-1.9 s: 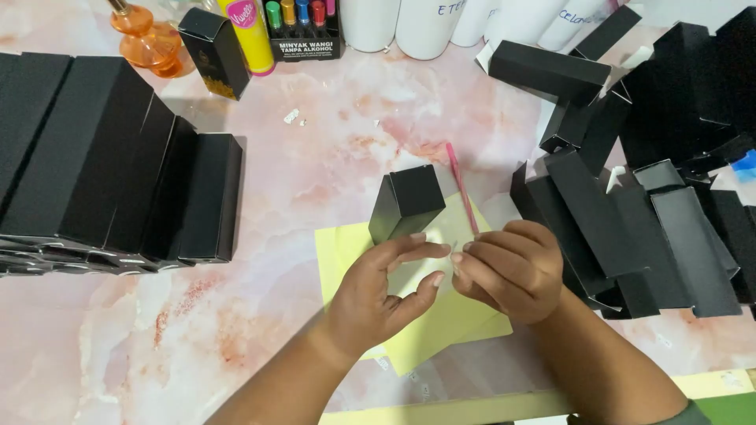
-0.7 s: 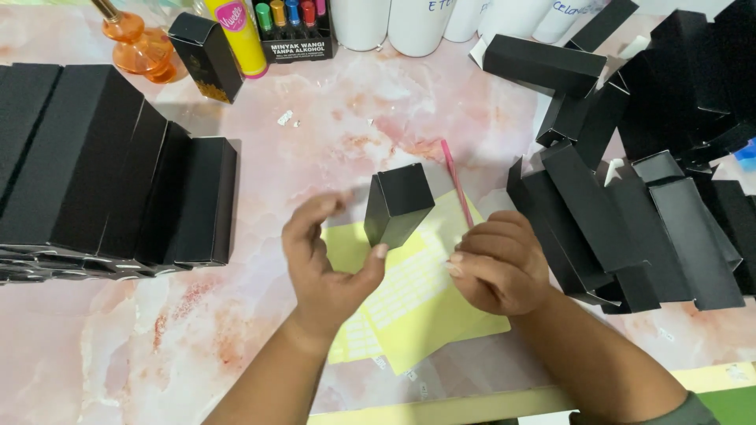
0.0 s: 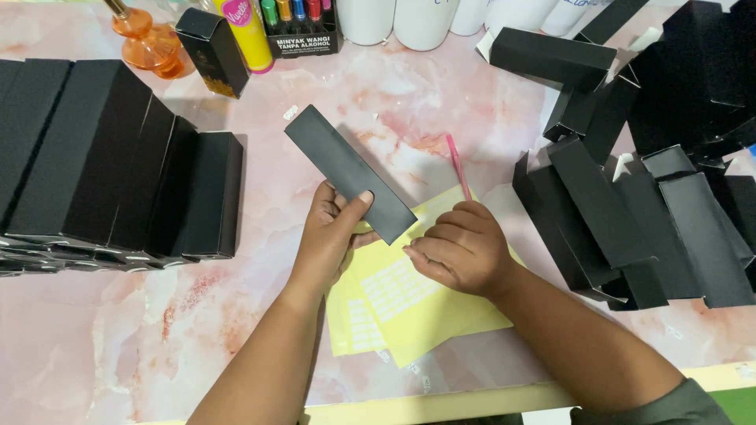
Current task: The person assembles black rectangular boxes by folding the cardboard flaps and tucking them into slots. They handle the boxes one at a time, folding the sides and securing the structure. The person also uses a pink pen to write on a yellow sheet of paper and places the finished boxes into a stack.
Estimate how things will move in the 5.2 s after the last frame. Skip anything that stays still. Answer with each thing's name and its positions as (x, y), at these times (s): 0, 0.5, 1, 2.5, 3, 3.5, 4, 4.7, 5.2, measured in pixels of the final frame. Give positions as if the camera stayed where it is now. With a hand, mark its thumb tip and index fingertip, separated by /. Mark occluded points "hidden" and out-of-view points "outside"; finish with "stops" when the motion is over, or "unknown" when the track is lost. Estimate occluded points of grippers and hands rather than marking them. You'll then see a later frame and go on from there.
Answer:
black rectangular cardboard box: (351, 174) (358, 178) (350, 175) (381, 145) (206, 159) (200, 197) (189, 202) stops
left hand: (365, 199)/(356, 187) (384, 208)/(369, 187) (375, 202)/(361, 185) (352, 192)/(327, 185) (202, 205)/(228, 211) (205, 218)/(230, 214) (242, 209)/(252, 213) (332, 196)/(329, 189) (355, 204)/(343, 192)
right hand: (411, 243)/(414, 246) (418, 229)/(427, 233) (416, 235)/(444, 230) (453, 133)/(451, 118) (250, 82)/(253, 80) (228, 137)/(227, 120) (225, 144)/(228, 116) (339, 159)/(325, 126) (410, 260)/(410, 222)

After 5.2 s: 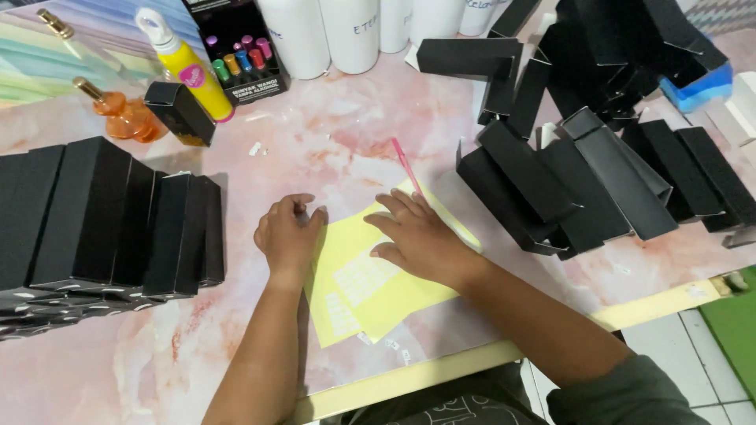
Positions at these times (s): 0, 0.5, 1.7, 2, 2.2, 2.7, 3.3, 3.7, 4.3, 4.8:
black rectangular cardboard box: (527, 172) (526, 176) (413, 204) (410, 212) (413, 215) (407, 233) (396, 228) (396, 228) (385, 223) (396, 228)
left hand: (321, 212)/(310, 205) (506, 129)/(477, 113) (360, 240)/(343, 196) (348, 238)/(333, 199) (351, 239)/(338, 200) (362, 275)/(350, 203) (378, 252)/(369, 230) (375, 253)/(366, 237) (367, 246)/(358, 230) (383, 246)/(382, 233)
right hand: (374, 250)/(369, 218) (538, 228)/(570, 178) (449, 178)/(447, 173) (434, 209)/(442, 180) (438, 201)/(443, 183) (429, 204)/(428, 190) (426, 243)/(429, 177) (417, 242)/(420, 232) (427, 232)/(424, 219) (405, 236)/(401, 233)

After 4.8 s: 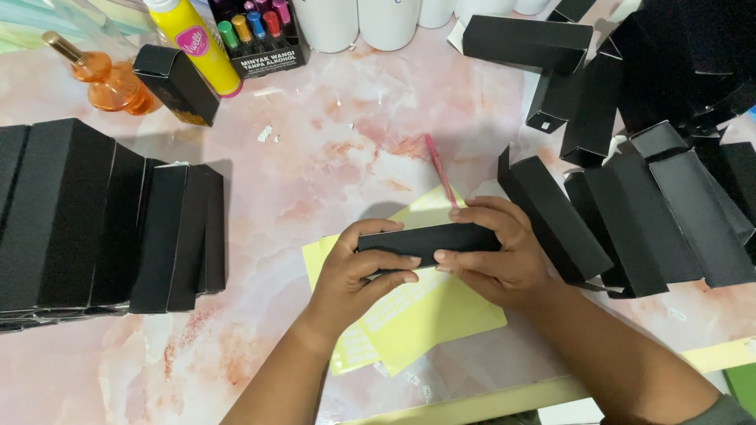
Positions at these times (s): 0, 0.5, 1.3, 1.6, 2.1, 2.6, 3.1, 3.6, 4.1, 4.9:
black rectangular cardboard box: (428, 246) (431, 241) (425, 242) (426, 245) (431, 242) (434, 247) (402, 225) (415, 225) (427, 245) (430, 239)
left hand: (414, 272)/(415, 258) (377, 241)/(397, 226) (408, 265)/(377, 217) (405, 294)/(366, 205) (391, 248)/(395, 240) (426, 291)/(380, 202) (376, 244)/(344, 190) (393, 255)/(358, 193) (411, 270)/(391, 224) (419, 267)/(395, 216)
right hand: (442, 262)/(438, 260) (461, 235)/(461, 219) (450, 259)/(458, 230) (466, 229)/(460, 215) (463, 240)/(466, 232) (478, 204)/(474, 210) (470, 239)/(469, 187) (475, 237)/(483, 167) (452, 257)/(466, 214) (426, 275)/(424, 239)

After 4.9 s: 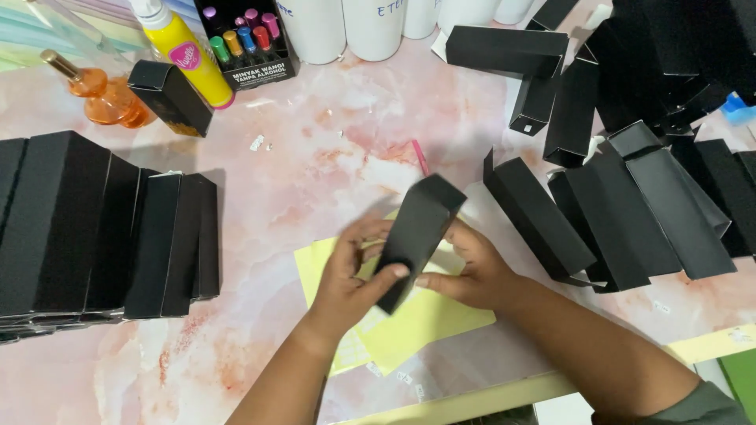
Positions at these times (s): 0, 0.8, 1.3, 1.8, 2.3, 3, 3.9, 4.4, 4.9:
black rectangular cardboard box: (417, 241) (455, 225) (467, 215) (450, 239) (434, 253) (431, 243) (435, 233) (435, 231) (442, 233)
left hand: (407, 268)/(382, 219) (401, 271)/(411, 231) (393, 259)/(404, 257) (407, 268)/(409, 234) (404, 269)/(399, 256) (400, 265)/(378, 233) (398, 270)/(390, 219) (397, 273)/(394, 217) (400, 276)/(409, 226)
right hand: (415, 276)/(411, 241) (466, 258)/(519, 204) (516, 199)/(540, 176) (460, 259)/(479, 224) (432, 285)/(451, 247) (446, 275)/(434, 251) (447, 258)/(441, 234) (445, 251)/(442, 232) (459, 248)/(459, 230)

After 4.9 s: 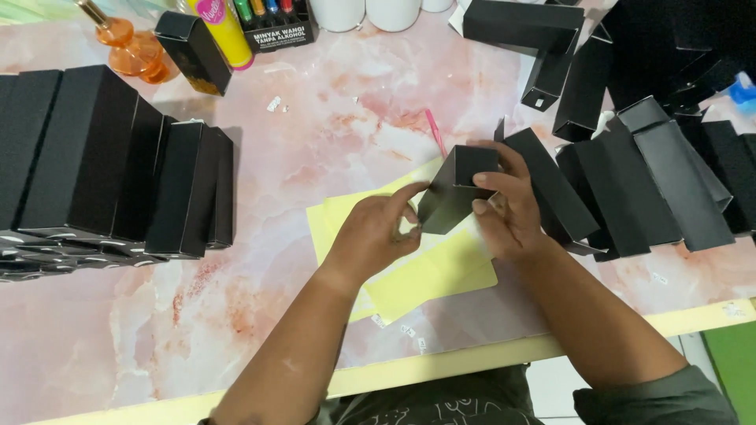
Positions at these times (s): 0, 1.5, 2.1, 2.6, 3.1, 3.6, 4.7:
black rectangular cardboard box: (457, 189) (419, 203) (427, 194) (428, 194) (444, 195) (451, 197) (432, 194)
left hand: (413, 234)/(423, 185) (389, 206)/(382, 205) (393, 215)/(387, 211) (398, 235)/(386, 227) (414, 235)/(407, 226) (411, 212)/(409, 205) (401, 210)/(397, 208)
right hand: (475, 201)/(476, 180) (418, 244)/(427, 211) (427, 224)/(443, 187) (429, 222)/(446, 188) (450, 214)/(461, 181) (442, 220)/(479, 175) (442, 211)/(434, 182)

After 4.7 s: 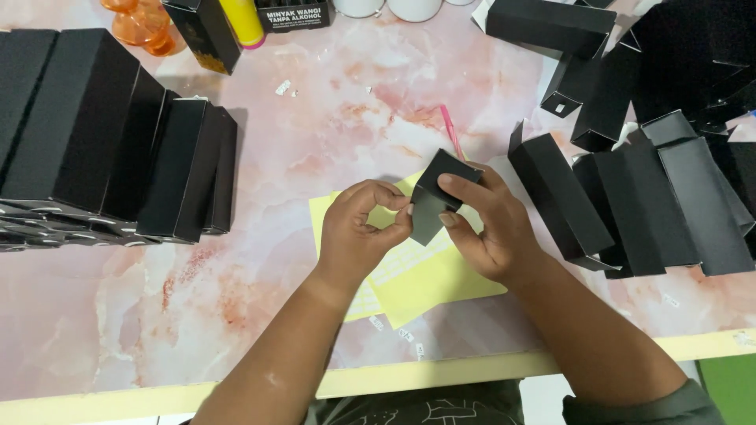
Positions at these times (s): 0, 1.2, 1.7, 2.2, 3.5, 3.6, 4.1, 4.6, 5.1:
black rectangular cardboard box: (442, 195) (452, 188) (459, 219) (447, 209) (444, 186) (445, 186) (446, 187) (463, 164) (443, 193)
left hand: (407, 209)/(402, 207) (405, 232)/(399, 229) (444, 246)/(442, 215) (412, 212)/(413, 202) (409, 216)/(404, 203) (408, 216)/(404, 202) (399, 228)/(396, 220) (424, 222)/(415, 173) (410, 205)/(398, 179)
right hand: (450, 213)/(445, 182) (456, 208)/(455, 175) (494, 212)/(489, 209) (435, 239)/(449, 216) (445, 206)/(457, 173) (446, 205)/(459, 173) (451, 205)/(463, 171) (479, 182)/(512, 131) (438, 224)/(457, 166)

